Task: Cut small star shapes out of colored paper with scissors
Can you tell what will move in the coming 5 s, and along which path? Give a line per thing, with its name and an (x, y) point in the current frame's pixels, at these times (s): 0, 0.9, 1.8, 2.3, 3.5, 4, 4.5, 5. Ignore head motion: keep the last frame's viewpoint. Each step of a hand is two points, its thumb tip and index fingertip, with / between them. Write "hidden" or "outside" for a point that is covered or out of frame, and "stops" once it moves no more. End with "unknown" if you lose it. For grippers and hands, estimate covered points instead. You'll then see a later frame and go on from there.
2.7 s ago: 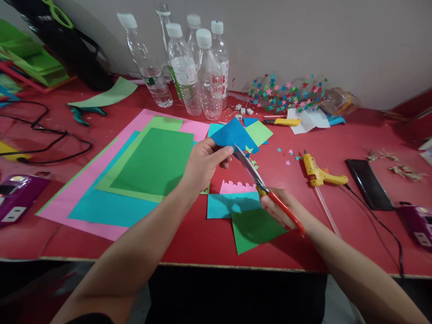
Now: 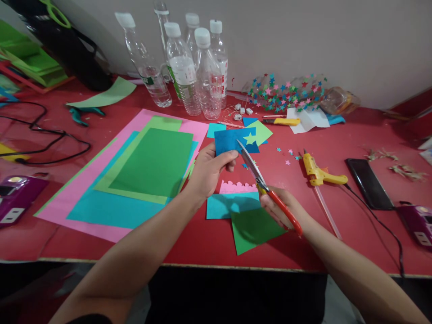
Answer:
left hand: (237, 152)/(232, 156) (229, 144)/(225, 150) (230, 147)/(228, 149) (230, 147)/(227, 150) (233, 151)/(228, 154) (235, 150)/(229, 154) (231, 145)/(226, 148) (224, 143)/(219, 146)

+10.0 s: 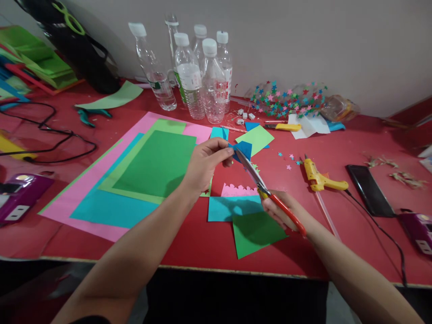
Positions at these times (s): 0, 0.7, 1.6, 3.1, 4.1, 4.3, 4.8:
red and yellow handled scissors: (267, 192) (266, 194) (266, 193) (265, 194) (292, 171) (303, 166) (296, 169)
dark blue paper piece with star cutouts: (242, 151) (242, 156) (242, 158) (249, 149) (267, 178) (275, 172) (269, 174)
small blue paper star: hidden hidden hidden (238, 158) (254, 172) (244, 170) (248, 171)
left hand: (234, 151)/(231, 153) (235, 154)/(230, 157) (235, 155)/(229, 159) (239, 155)/(234, 158) (253, 172)/(249, 175) (242, 167)/(242, 171) (244, 177)/(252, 169)
right hand: (260, 200)/(269, 209) (259, 202)/(268, 210) (258, 201)/(269, 211) (256, 202)/(264, 212) (276, 180)/(287, 198) (280, 177)/(290, 195) (275, 178)/(285, 201)

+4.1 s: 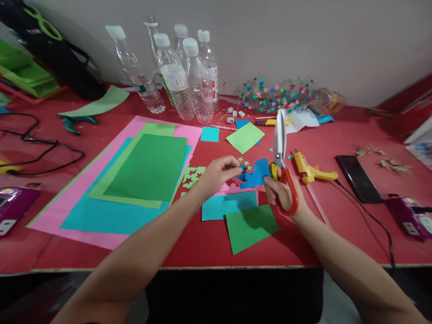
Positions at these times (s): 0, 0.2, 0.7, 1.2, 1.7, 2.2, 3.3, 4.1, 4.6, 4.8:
red and yellow handled scissors: (280, 166) (291, 160) (284, 163) (281, 166) (286, 164) (272, 172) (258, 184) stops
dark blue paper piece with star cutouts: (257, 174) (265, 168) (259, 170) (257, 172) (251, 175) (235, 161) (217, 149) stops
small blue paper star: (244, 169) (235, 167) (239, 168) hidden hidden hidden hidden hidden hidden hidden
left hand: (242, 169)/(239, 172) (233, 165)/(234, 169) (235, 175)/(243, 166) (252, 182)/(251, 173) (257, 184)/(251, 188) (246, 168)/(244, 183) (230, 152)/(234, 166) stops
right hand: (265, 175)/(277, 192) (270, 172)/(280, 189) (265, 173)/(275, 195) (261, 175)/(269, 192) (266, 174)/(269, 185) (261, 180)/(268, 191) (250, 198)/(260, 202) (250, 193)/(261, 203) stops

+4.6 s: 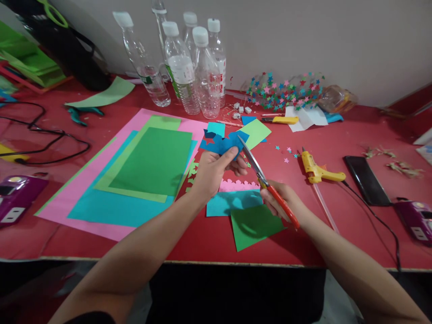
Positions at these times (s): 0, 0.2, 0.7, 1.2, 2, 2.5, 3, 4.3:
dark blue paper piece with star cutouts: (224, 143) (224, 143) (225, 143) (228, 143) (234, 149) (242, 148) (243, 140) (216, 135)
left hand: (239, 148)/(241, 162) (239, 148)/(241, 162) (240, 149)/(242, 162) (232, 145)/(225, 143) (243, 153)/(237, 159) (245, 155)/(240, 161) (239, 151)/(232, 152) (230, 143)/(226, 156)

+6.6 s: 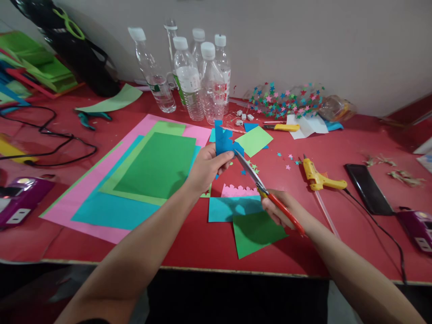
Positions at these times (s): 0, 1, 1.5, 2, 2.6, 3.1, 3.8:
dark blue paper piece with star cutouts: (225, 143) (222, 153) (224, 153) (227, 155) (226, 147) (229, 133) (236, 136)
left hand: (234, 153)/(229, 159) (236, 156)/(234, 165) (238, 156)/(234, 167) (241, 159)/(237, 167) (237, 155)/(231, 163) (233, 150)/(233, 155) (232, 151)/(232, 156)

